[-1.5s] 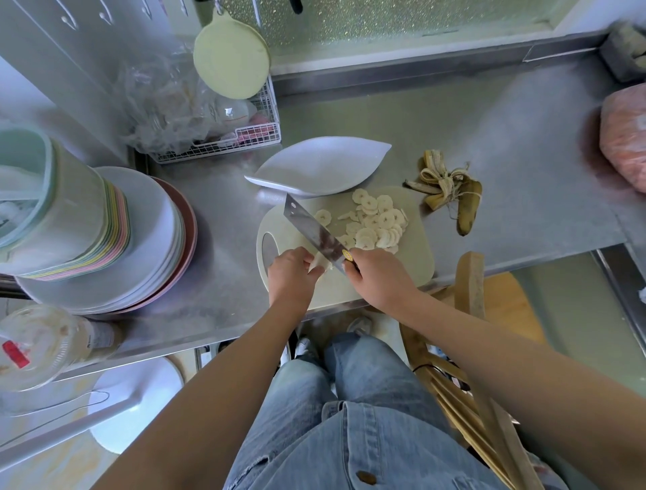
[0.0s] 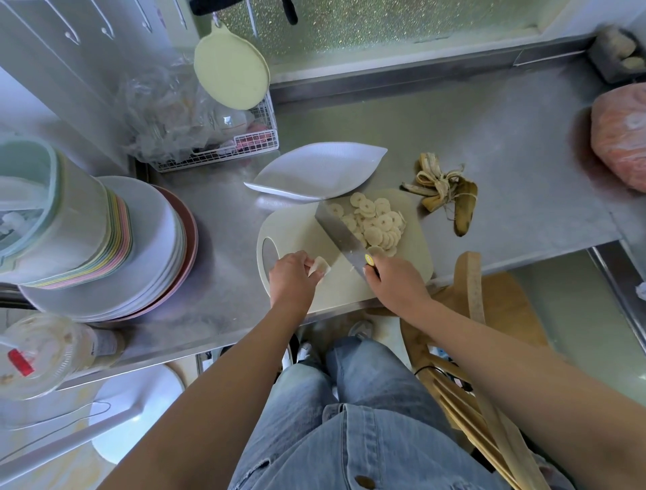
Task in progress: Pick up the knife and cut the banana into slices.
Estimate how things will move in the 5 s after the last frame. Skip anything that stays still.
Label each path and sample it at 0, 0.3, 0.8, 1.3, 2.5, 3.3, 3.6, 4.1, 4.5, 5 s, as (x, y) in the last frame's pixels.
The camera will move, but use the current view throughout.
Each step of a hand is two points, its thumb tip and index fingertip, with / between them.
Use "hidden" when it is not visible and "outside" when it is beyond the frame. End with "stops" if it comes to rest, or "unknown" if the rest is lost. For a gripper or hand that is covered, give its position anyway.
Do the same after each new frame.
cleaver with black handle: (347, 242) (343, 245) (355, 213) (346, 218) (335, 255) (327, 207) (338, 232) (325, 253) (332, 245) (333, 237)
left hand: (321, 267)/(312, 265) (321, 265)/(312, 263) (333, 233)/(341, 240) (341, 236)/(344, 233) (322, 256)/(332, 257) (340, 230)/(337, 222) (322, 259)/(308, 248) (322, 270)/(312, 259) (329, 263)/(316, 251) (322, 258)/(317, 255)
right hand: (368, 262)/(378, 274) (366, 269)/(378, 281) (376, 244)/(376, 247) (362, 250)/(349, 230) (351, 236)/(349, 214) (341, 254)/(332, 216) (357, 257)/(360, 269) (350, 273)/(367, 284) (357, 267)/(370, 278) (356, 257)/(370, 268)

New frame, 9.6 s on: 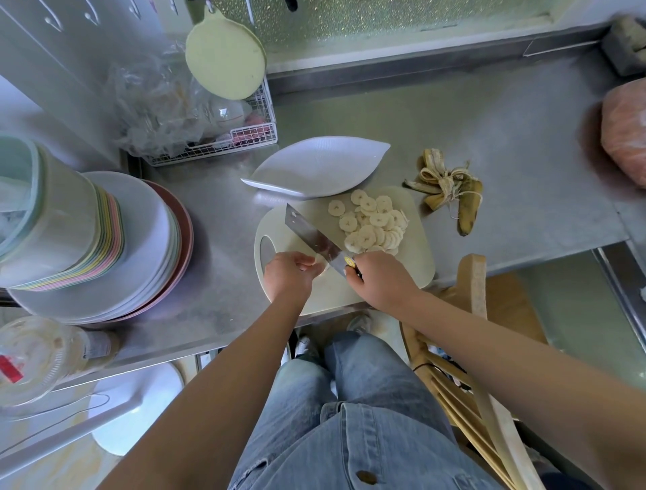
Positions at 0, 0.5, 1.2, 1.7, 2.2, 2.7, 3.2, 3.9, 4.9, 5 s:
right hand: (349, 265)/(368, 278) (349, 262)/(369, 276) (345, 273)/(359, 286) (344, 265)/(357, 279) (349, 275)/(367, 290) (347, 268)/(365, 282) (344, 272)/(360, 284) stops

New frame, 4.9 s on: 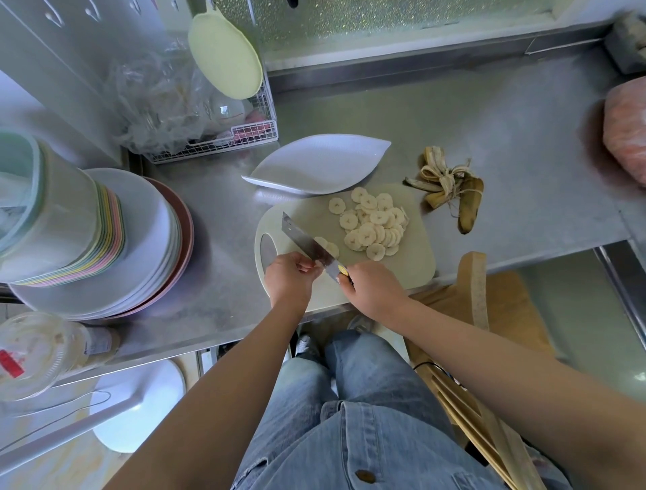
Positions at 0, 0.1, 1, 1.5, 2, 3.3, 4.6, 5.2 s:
cleaver with black handle: (317, 251) (316, 249) (316, 250) (318, 250) (314, 253) (320, 215) (297, 176) (324, 149)
small clump of banana slices: hidden hidden hidden hidden hidden (324, 213) hidden (306, 164)
left hand: (319, 266)/(315, 268) (320, 265)/(314, 268) (317, 265)/(314, 267) (316, 268)/(313, 268) (315, 266)/(311, 268) (317, 216)/(329, 217) (285, 189)/(297, 186) (283, 159)/(309, 168)
right hand: (341, 271)/(356, 284) (341, 272)/(358, 284) (340, 274)/(358, 287) (342, 273)/(362, 286) (339, 274)/(358, 286) (347, 252)/(343, 220) (318, 165)/(311, 152) (342, 174)/(327, 159)

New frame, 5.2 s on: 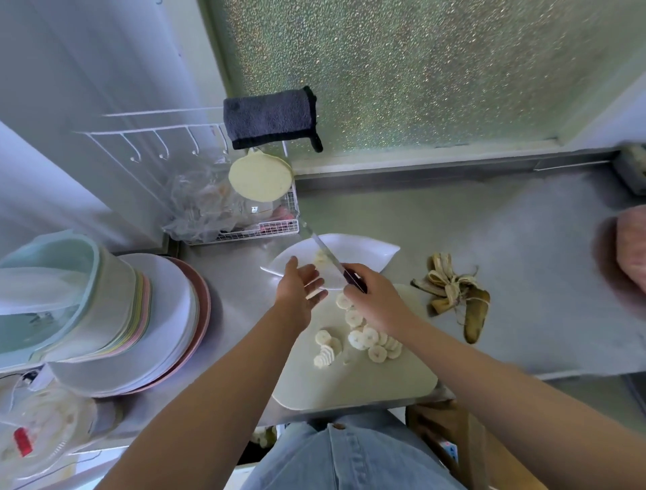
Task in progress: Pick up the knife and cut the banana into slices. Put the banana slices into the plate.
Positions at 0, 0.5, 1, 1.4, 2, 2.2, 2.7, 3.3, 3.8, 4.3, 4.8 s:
cleaver with black handle: (334, 260) (345, 256) (418, 268) (437, 332) (416, 364) (405, 358) (403, 363) (378, 323) (356, 270) (363, 270) (363, 266)
heap of banana slices: (376, 338) (376, 338) (376, 338) (376, 338) (376, 338) (386, 331) (394, 329) (360, 298) (327, 256) (333, 257) (329, 266)
left hand: (298, 260)/(320, 269) (322, 259)/(328, 270) (343, 300)/(341, 297) (357, 337)/(358, 319) (368, 342)/(369, 311) (366, 341)/(366, 308) (360, 335)/(363, 309) (323, 304)/(329, 287) (307, 267)/(326, 246) (312, 268)/(328, 250) (308, 290)/(329, 265)
right hand: (348, 284)/(337, 267) (363, 283)/(372, 292) (423, 298)/(420, 303) (437, 362)/(436, 362) (420, 393)/(417, 394) (411, 382)/(406, 389) (417, 381)/(414, 396) (398, 328)/(399, 347) (379, 267)/(385, 278) (378, 262)/(377, 266) (378, 253)/(374, 249)

